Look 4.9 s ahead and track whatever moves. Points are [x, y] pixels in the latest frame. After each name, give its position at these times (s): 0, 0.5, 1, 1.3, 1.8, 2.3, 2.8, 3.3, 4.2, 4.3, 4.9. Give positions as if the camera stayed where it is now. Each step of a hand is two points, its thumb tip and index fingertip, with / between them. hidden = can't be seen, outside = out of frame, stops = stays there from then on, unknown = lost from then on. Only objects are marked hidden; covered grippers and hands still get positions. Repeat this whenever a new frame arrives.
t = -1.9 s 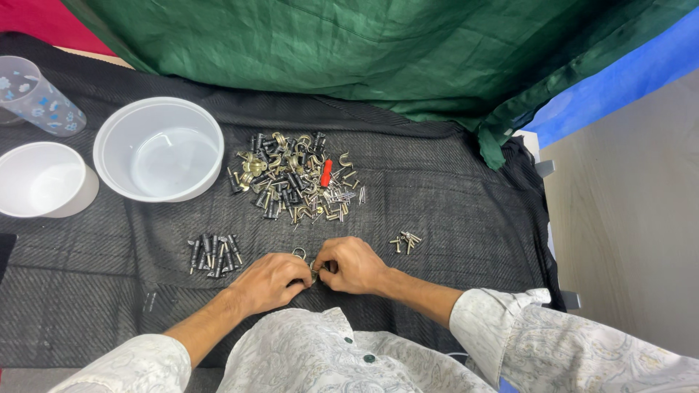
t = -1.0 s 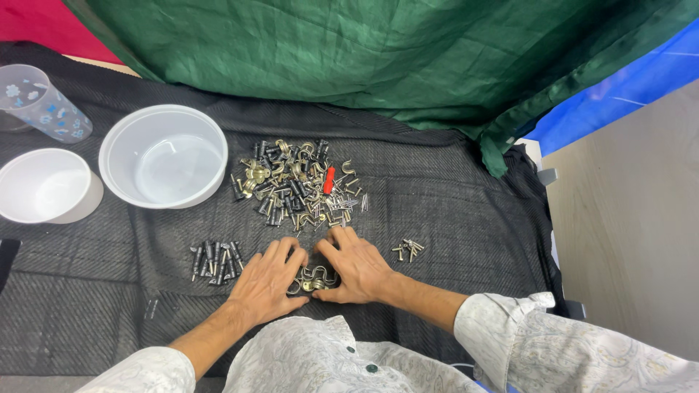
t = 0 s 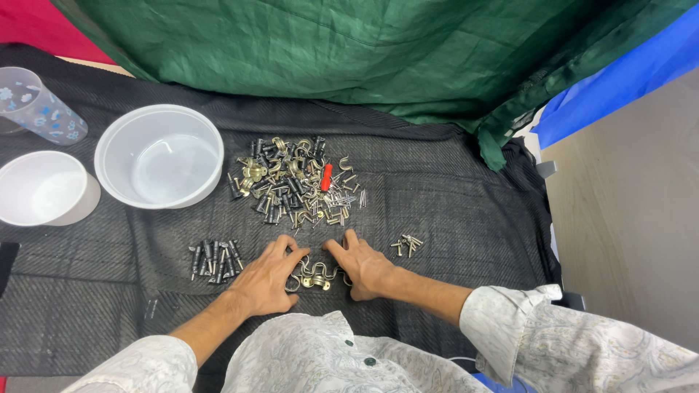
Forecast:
left hand: [294, 299]/[307, 248] [293, 310]/[305, 242] [273, 295]/[311, 249] [290, 297]/[303, 244] [300, 300]/[307, 246] [303, 300]/[306, 244] [304, 301]/[307, 244] [306, 299]/[310, 241] [291, 215]/[287, 184] [289, 217]/[286, 184] [288, 201]/[287, 177]
right hand: [358, 294]/[328, 245] [344, 280]/[325, 244] [348, 284]/[323, 248] [348, 286]/[325, 249] [347, 284]/[325, 247] [346, 282]/[324, 247] [343, 281]/[324, 246] [349, 277]/[328, 247] [309, 219]/[293, 191] [307, 218]/[288, 189] [296, 216]/[290, 200]

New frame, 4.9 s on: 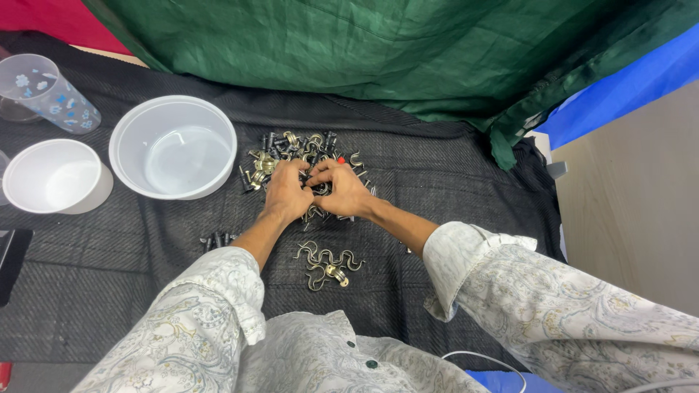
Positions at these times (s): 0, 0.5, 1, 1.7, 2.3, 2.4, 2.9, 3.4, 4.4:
small bunch of black anchor screws: [307, 178] [319, 175] [324, 178] [323, 176] [317, 186] [314, 188] [307, 196] [287, 231] [287, 261]
left hand: [306, 188]/[306, 165] [313, 179]/[313, 162] [316, 168]/[318, 161] [321, 176]/[314, 162] [314, 188]/[307, 173] [308, 191]/[309, 177] [298, 186]/[297, 176] [272, 219]/[268, 204] [281, 285]/[280, 247]
right hand: [313, 201]/[308, 186] [323, 187]/[322, 171] [332, 188]/[323, 175] [327, 186]/[320, 175] [325, 190]/[318, 177] [325, 193]/[318, 182] [313, 206]/[313, 191] [287, 235]/[286, 221] [290, 271]/[288, 249]

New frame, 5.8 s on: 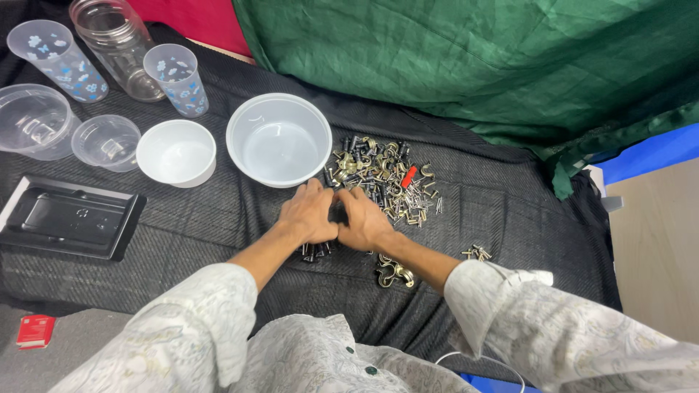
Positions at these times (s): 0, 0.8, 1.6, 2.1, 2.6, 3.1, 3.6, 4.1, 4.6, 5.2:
black anchor screw: hidden hidden hidden hidden [373, 167] [381, 168] [386, 170] [392, 166] stops
left hand: [335, 229]/[332, 199] [340, 198]/[337, 167] [341, 178]/[337, 176] [352, 171]/[339, 172] [362, 157]/[356, 169] [369, 190]/[370, 170] [377, 196]/[380, 165] [377, 200]/[392, 141] [370, 211]/[377, 159] [382, 180]/[384, 162]
right hand: [340, 226]/[337, 198] [358, 185]/[356, 173] [355, 194]/[352, 175] [354, 188]/[360, 169] [368, 172]/[374, 168] [370, 176]/[381, 165] [375, 175]/[392, 168] [379, 171]/[396, 164] [378, 175]/[388, 162] [385, 170]/[388, 166]

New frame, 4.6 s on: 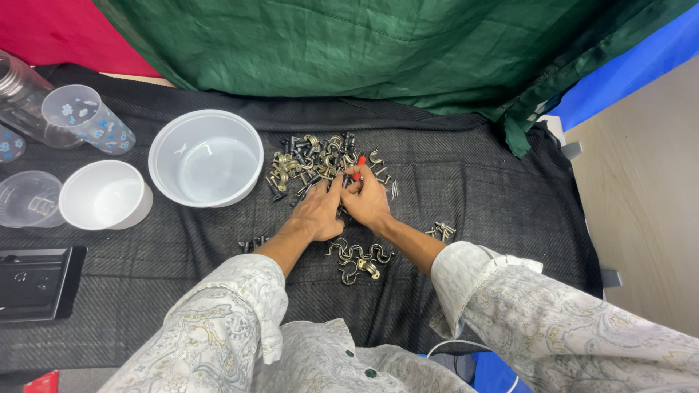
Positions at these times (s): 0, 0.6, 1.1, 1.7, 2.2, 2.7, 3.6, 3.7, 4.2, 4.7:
black anchor screw: [348, 180] [351, 180] [350, 191] [321, 218] [295, 233] [292, 242] [295, 242] [295, 242] [295, 242] hidden
left hand: [339, 226]/[337, 172] [344, 193]/[343, 174] [346, 191]/[345, 188] [312, 210]/[314, 213] [289, 224]/[283, 224] [250, 238]/[261, 223] [288, 208]/[287, 200] [289, 200]/[285, 183] [285, 192]/[275, 172] [323, 225]/[317, 222]
right hand: [340, 188]/[349, 172] [346, 182]/[349, 177] [360, 191]/[356, 194] [325, 226]/[328, 221] [297, 245]/[301, 237] [297, 258]/[299, 238] [335, 209]/[329, 206] [342, 204]/[337, 199] [350, 202]/[344, 197] [329, 237]/[323, 223]

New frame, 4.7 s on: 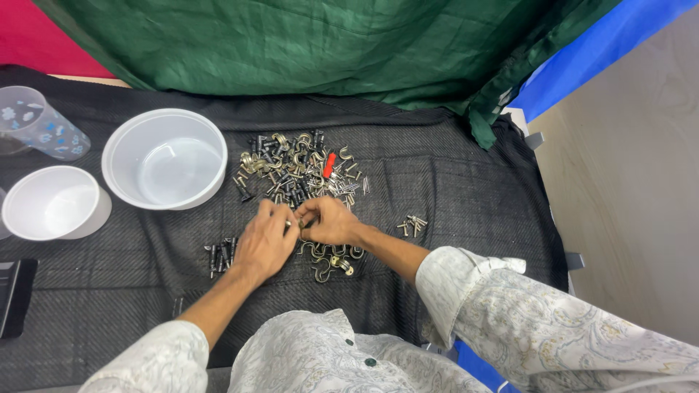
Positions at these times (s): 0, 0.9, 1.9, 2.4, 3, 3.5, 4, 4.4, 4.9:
U-shaped metal saddle clamp: [295, 224] [305, 244] [305, 249] [303, 250] [297, 257] stops
small bunch of black anchor screws: hidden hidden hidden hidden hidden hidden [293, 200] [294, 204] [272, 214]
left hand: [295, 225]/[288, 222] [305, 255]/[294, 237] [304, 260]/[290, 235] [298, 259]/[292, 239] [282, 218]/[275, 201] [286, 219]/[278, 202] [281, 205]/[275, 197] [295, 202]/[283, 189] [261, 212]/[264, 210]
right hand: [301, 237]/[296, 222] [313, 256]/[296, 226] [314, 261]/[293, 223] [308, 259]/[292, 222] [306, 236]/[298, 221] [309, 228]/[301, 215] [307, 210]/[302, 200] [300, 195]/[297, 195] [277, 217]/[278, 202]

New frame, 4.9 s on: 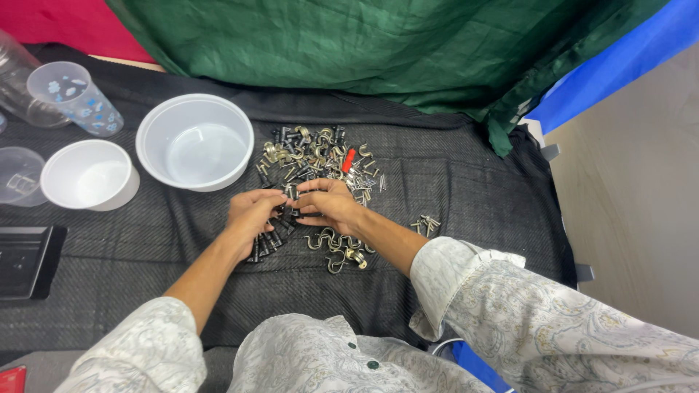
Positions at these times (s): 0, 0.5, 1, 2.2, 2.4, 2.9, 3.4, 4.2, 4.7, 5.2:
small bunch of black anchor screws: [292, 201] [254, 239] [252, 239] hidden hidden hidden hidden hidden hidden hidden
black anchor screw: hidden hidden hidden hidden hidden [315, 188] [311, 187] [287, 193] [261, 227] [262, 232]
left hand: [282, 198]/[284, 197] [244, 243]/[238, 246] [252, 256]/[241, 239] [294, 217]/[287, 203] [304, 206]/[294, 187] [315, 204]/[309, 181] [310, 203]/[303, 179] [283, 193]/[281, 183] [257, 223]/[249, 220] [257, 234]/[249, 225]
right hand: [297, 203]/[298, 190] [260, 236]/[262, 216] [260, 250]/[258, 229] [304, 208]/[301, 195] [326, 203]/[323, 188] [327, 194]/[322, 164] [323, 195]/[320, 169] [293, 199]/[289, 196] [265, 228]/[264, 229] [269, 232]/[265, 234]

